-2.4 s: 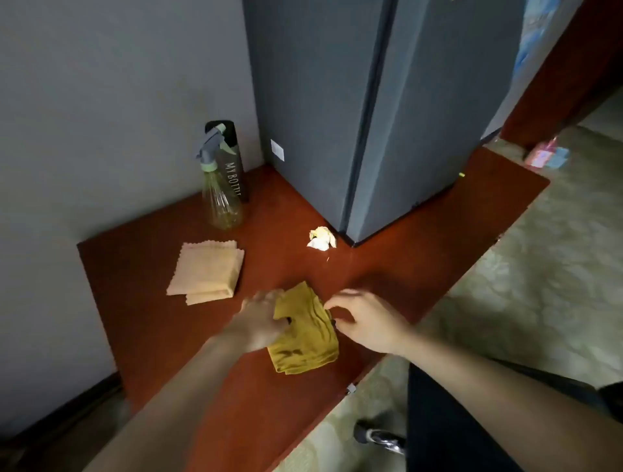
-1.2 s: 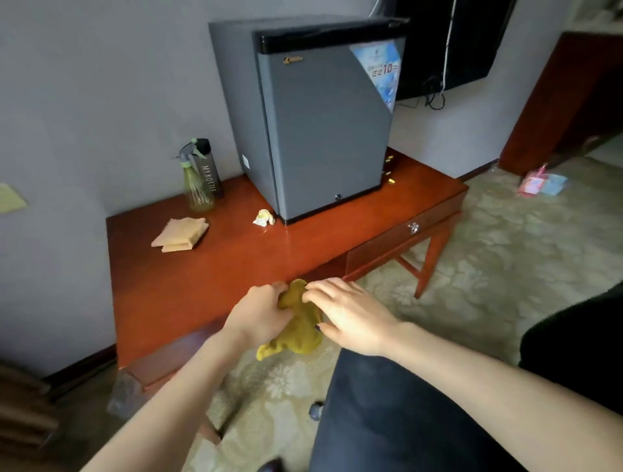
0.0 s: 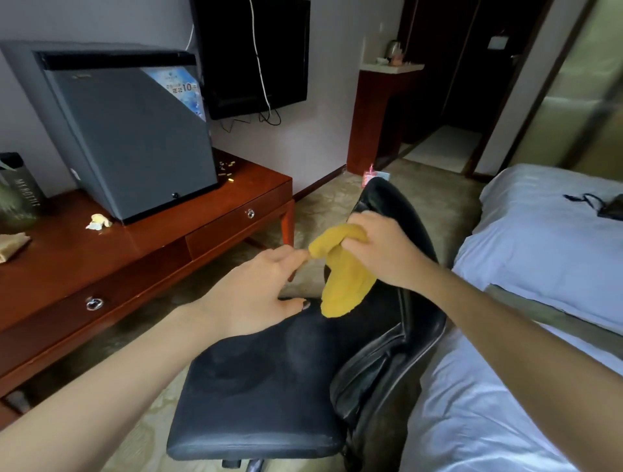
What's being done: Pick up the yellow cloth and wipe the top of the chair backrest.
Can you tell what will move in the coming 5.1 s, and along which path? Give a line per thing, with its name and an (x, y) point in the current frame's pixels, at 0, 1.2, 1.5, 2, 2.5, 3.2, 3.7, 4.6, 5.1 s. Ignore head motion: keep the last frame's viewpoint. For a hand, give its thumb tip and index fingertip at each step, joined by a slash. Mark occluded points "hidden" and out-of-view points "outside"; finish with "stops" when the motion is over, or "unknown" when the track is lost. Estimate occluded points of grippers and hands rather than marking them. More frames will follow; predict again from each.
yellow cloth: (345, 270) (393, 197) (378, 188) (354, 173) (365, 177) (412, 201) (372, 184) (427, 217) (381, 186)
left hand: (311, 299)/(322, 249) (428, 254)/(424, 209) (414, 236)/(401, 213) (400, 200)/(377, 193) (411, 199)/(390, 186) (444, 240)/(422, 208) (446, 240)/(422, 203) (453, 243)/(421, 202) (444, 242)/(406, 199)
right hand: (343, 236)/(354, 247) (398, 208)/(388, 189) (385, 194)/(372, 182) (363, 178)/(352, 177) (372, 182)/(360, 179) (413, 198)/(406, 201) (373, 181)/(376, 186) (430, 220)/(416, 217) (380, 186)/(375, 188)

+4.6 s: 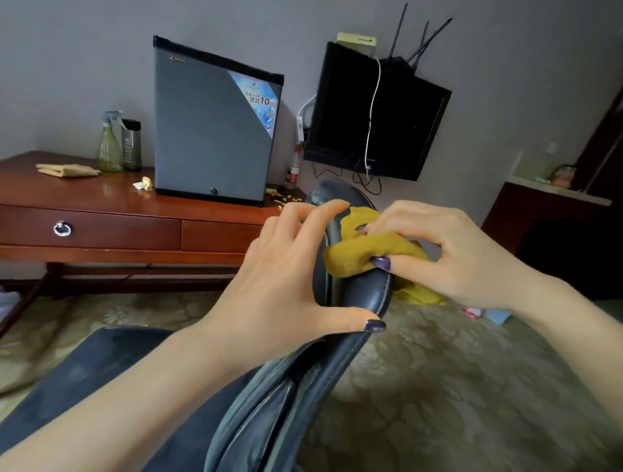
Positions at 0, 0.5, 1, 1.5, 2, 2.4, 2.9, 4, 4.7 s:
yellow cloth: (375, 253) (357, 202) (346, 198) (374, 257) (373, 225) (349, 198) (349, 197) (354, 202) (389, 252)
left hand: (392, 331)/(359, 202) (374, 318)/(366, 217) (388, 325)/(349, 187) (388, 329)/(336, 192) (387, 334)/(338, 196) (394, 310)/(325, 196) (384, 294)/(329, 207) (385, 300)/(336, 235) (380, 312)/(347, 240)
right hand: (370, 255)/(359, 249) (352, 199)/(349, 203) (348, 208)/(342, 213) (371, 274)/(357, 274) (357, 227)/(350, 230) (342, 198)/(338, 202) (345, 205)/(345, 209) (342, 209)/(334, 208) (392, 271)/(374, 266)

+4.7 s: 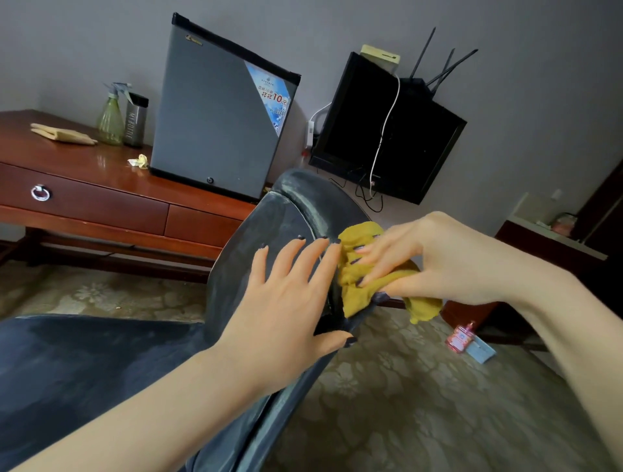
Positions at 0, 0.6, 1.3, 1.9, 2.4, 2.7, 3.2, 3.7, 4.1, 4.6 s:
yellow cloth: (372, 272) (389, 279) (293, 276) (303, 229) (312, 251) (315, 265) (305, 239) (314, 224) (303, 245) (303, 246)
left hand: (351, 339)/(329, 252) (372, 318)/(375, 254) (292, 237)/(291, 230) (302, 243)/(306, 258) (301, 274)/(303, 289) (305, 292)/(297, 309) (308, 248)/(293, 274) (300, 232)/(336, 224) (286, 257)/(314, 254) (279, 261)/(323, 234)
right hand: (372, 295)/(352, 286) (421, 285)/(400, 262) (330, 224)/(313, 218) (363, 229)/(346, 221) (352, 238)/(340, 226) (352, 240)/(335, 231) (344, 256)/(328, 246) (340, 252)/(327, 246) (336, 247)/(324, 245) (337, 228)/(322, 205)

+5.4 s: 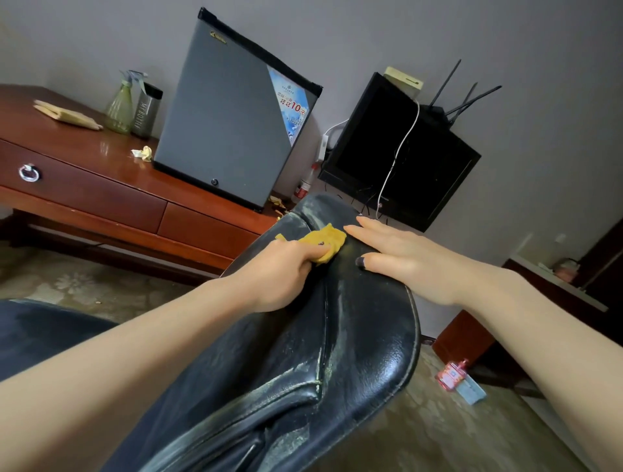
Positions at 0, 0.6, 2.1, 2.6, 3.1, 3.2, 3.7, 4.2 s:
yellow cloth: (321, 243) (317, 281) (329, 280) (264, 315) (172, 365) (195, 326) (346, 264) (330, 279)
left hand: (307, 252)/(347, 235) (291, 310)/(326, 314) (317, 289)/(366, 271) unknown
right hand: (347, 257)/(340, 220) (357, 259)/(339, 223) (352, 252)/(333, 235) (366, 259)/(348, 252) (285, 307)/(271, 244) (245, 334)/(244, 254) (415, 210)/(396, 226) (335, 295)/(298, 269)

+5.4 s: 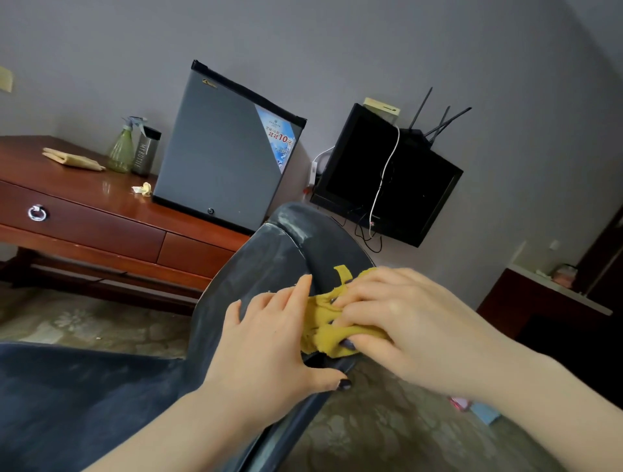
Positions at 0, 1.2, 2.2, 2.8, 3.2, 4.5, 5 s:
yellow cloth: (331, 321) (326, 319) (334, 241) (348, 280) (342, 331) (324, 245) (316, 294)
left hand: (351, 368)/(311, 252) (353, 362)/(311, 250) (352, 370)/(306, 265) (325, 424)/(307, 284) (306, 450)/(298, 297) (330, 405)/(305, 288) (329, 410)/(304, 290)
right hand: (342, 335)/(333, 342) (332, 340)/(335, 356) (346, 239)/(336, 235) (362, 300)/(347, 281) (351, 357)/(338, 336) (337, 236)/(322, 231) (336, 303)/(309, 316)

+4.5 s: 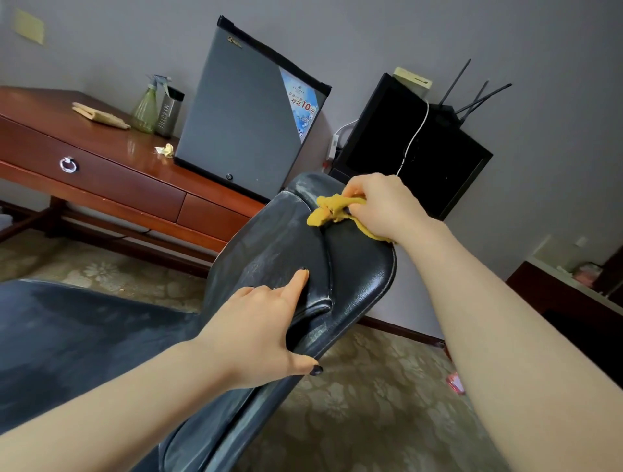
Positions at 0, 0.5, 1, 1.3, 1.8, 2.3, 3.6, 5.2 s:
yellow cloth: (339, 210) (326, 253) (329, 286) (334, 250) (329, 222) (331, 278) (240, 266) hidden
left hand: (330, 354)/(316, 247) (330, 358)/(315, 249) (331, 359)/(318, 265) (329, 357)/(311, 251) (326, 366)/(307, 260) (313, 366)/(286, 256) (248, 247)/(256, 253) unknown
right hand: (352, 202)/(338, 196) (345, 262)/(317, 272) (358, 337)/(336, 333) (356, 263)/(330, 272) (349, 229)/(320, 237) (347, 293)/(331, 309) (336, 293)/(318, 255) (373, 294)/(317, 266)

